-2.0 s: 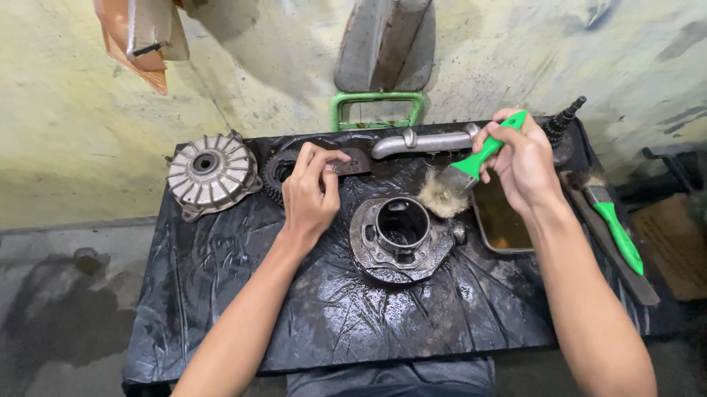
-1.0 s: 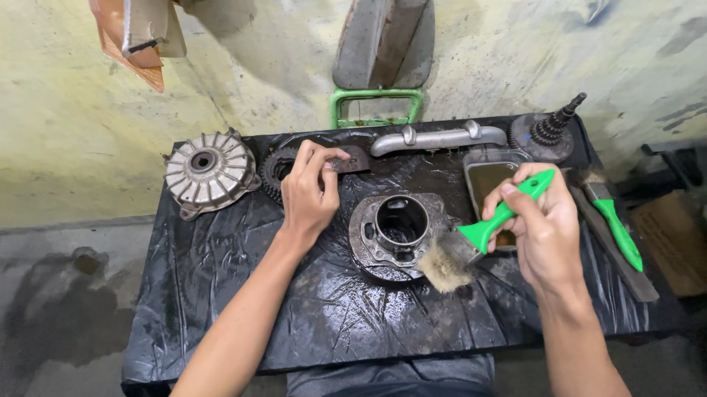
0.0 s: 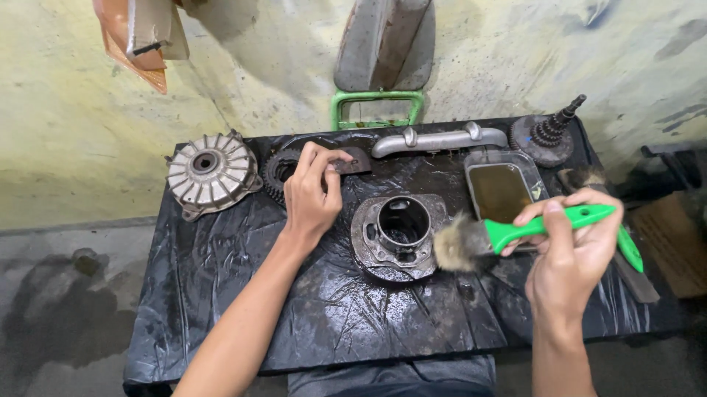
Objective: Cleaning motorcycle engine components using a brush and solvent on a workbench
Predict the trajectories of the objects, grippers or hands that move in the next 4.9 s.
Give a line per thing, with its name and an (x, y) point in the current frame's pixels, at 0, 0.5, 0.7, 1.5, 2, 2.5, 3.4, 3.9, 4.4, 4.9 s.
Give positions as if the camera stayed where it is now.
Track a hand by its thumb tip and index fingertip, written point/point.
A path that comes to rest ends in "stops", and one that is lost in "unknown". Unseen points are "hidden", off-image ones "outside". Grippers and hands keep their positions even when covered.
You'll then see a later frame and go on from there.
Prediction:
green-handled paintbrush with pale bristles: (507, 234) (513, 225) (501, 256) (501, 262) (508, 224) (459, 274) (469, 177) (522, 222) (508, 266) (468, 180)
right hand: (552, 203)/(574, 204) (557, 197)/(582, 196) (548, 229)/(570, 230) (546, 237)/(568, 238) (549, 193)/(569, 194) (497, 243)/(513, 243) (507, 159)/(524, 161) (575, 209)/(600, 222) (558, 258)/(586, 265) (503, 161)/(522, 164)

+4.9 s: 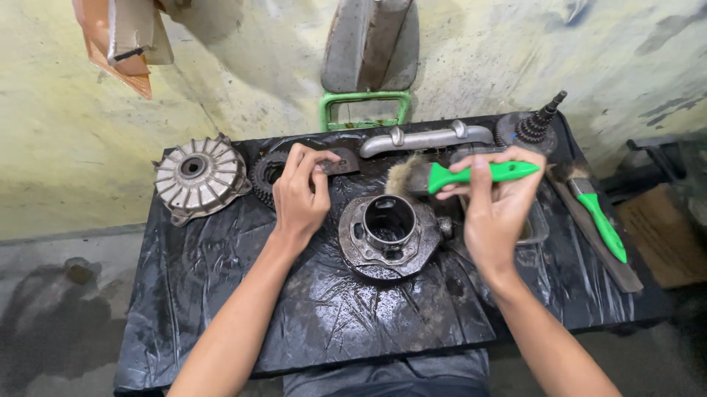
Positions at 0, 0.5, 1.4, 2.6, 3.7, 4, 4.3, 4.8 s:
green-handled paintbrush with pale bristles: (449, 176) (490, 239) (468, 193) (449, 199) (481, 228) (486, 267) (475, 200) (479, 217)
right hand: (482, 156)/(500, 158) (530, 226)/(558, 234) (505, 182)/(526, 188) (480, 204)/(495, 205) (518, 228)/(542, 233) (529, 262)/(555, 264) (518, 196)/(537, 200) (520, 217)/(542, 223)

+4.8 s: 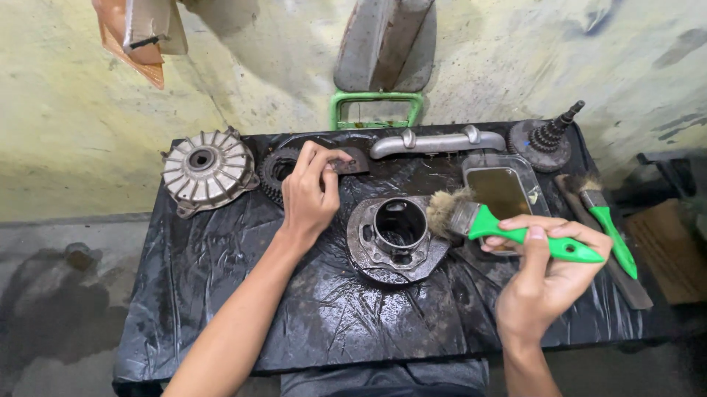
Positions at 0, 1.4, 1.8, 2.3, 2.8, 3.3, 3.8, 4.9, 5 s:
green-handled paintbrush with pale bristles: (495, 226) (502, 235) (513, 272) (491, 319) (417, 326) (447, 324) (406, 322) (433, 325) (446, 327)
right hand: (538, 228)/(561, 236) (545, 231)/(568, 240) (559, 266)/(585, 266) (534, 338)/(554, 347) (445, 366)/(455, 368) (459, 370)/(465, 378) (428, 370)/(436, 372) (457, 364)/(472, 386) (470, 366)/(483, 386)

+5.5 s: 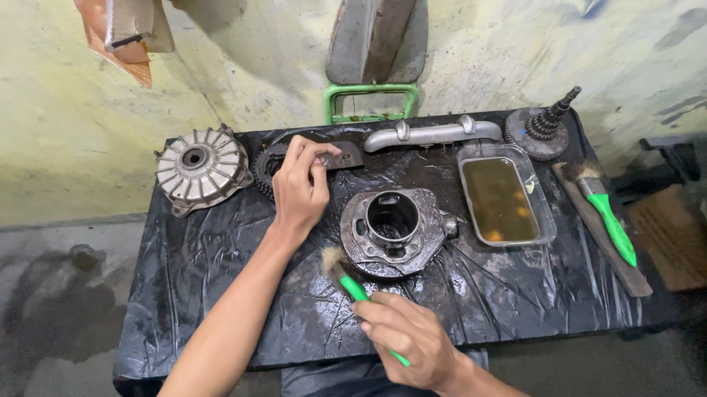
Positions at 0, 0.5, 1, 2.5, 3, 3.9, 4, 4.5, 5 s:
green-handled paintbrush with pale bristles: (357, 292) (467, 300) (482, 298) (488, 290) (507, 280) (494, 286) (481, 299) (481, 302) (476, 304)
right hand: (370, 330)/(370, 329) (497, 327)/(510, 332) (516, 332)/(525, 341) (529, 288)/(550, 286) (537, 300)/(551, 296) (501, 299)/(507, 297) (489, 309)/(493, 309) (488, 311)/(493, 312) (484, 310)/(488, 311)

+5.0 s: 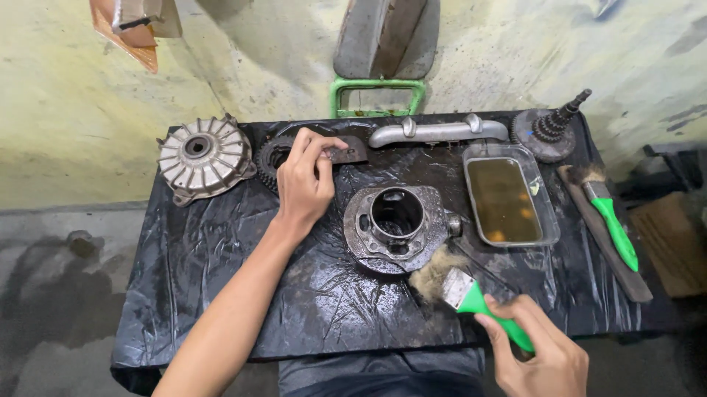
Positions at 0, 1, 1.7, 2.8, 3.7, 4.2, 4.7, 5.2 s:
green-handled paintbrush with pale bristles: (476, 303) (515, 278) (445, 310) (466, 307) (464, 313) (437, 327) (493, 291) (445, 324)
right hand: (484, 310)/(488, 311) (525, 289)/(529, 294) (454, 319)/(456, 316) (476, 314)/(479, 316) (474, 321)/(476, 324) (443, 334)/(447, 341) (500, 303)/(505, 303) (453, 335)/(455, 331)

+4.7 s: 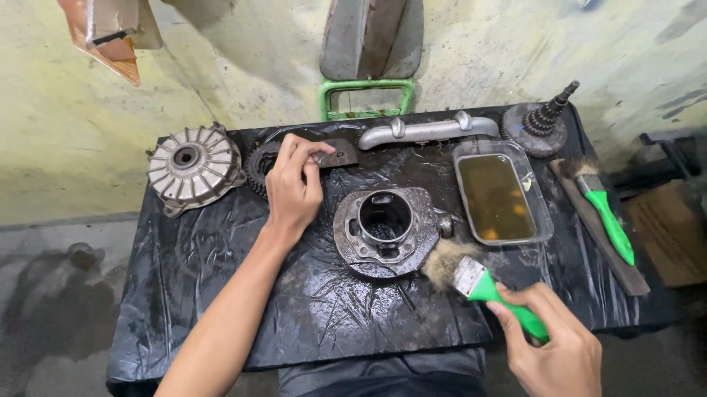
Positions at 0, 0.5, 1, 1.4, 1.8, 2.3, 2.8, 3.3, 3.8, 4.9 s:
green-handled paintbrush with pale bristles: (487, 290) (439, 326) (516, 269) (483, 183) (446, 143) (455, 225) (478, 168) (466, 145) (459, 152) (475, 211)
right hand: (495, 302)/(500, 302) (448, 336)/(450, 332) (543, 272)/(555, 253) (508, 153)/(520, 149) (457, 102)/(458, 95) (464, 181)/(475, 176) (494, 125)/(505, 116) (498, 108)/(492, 95) (492, 120)/(492, 112) (503, 167)/(510, 157)

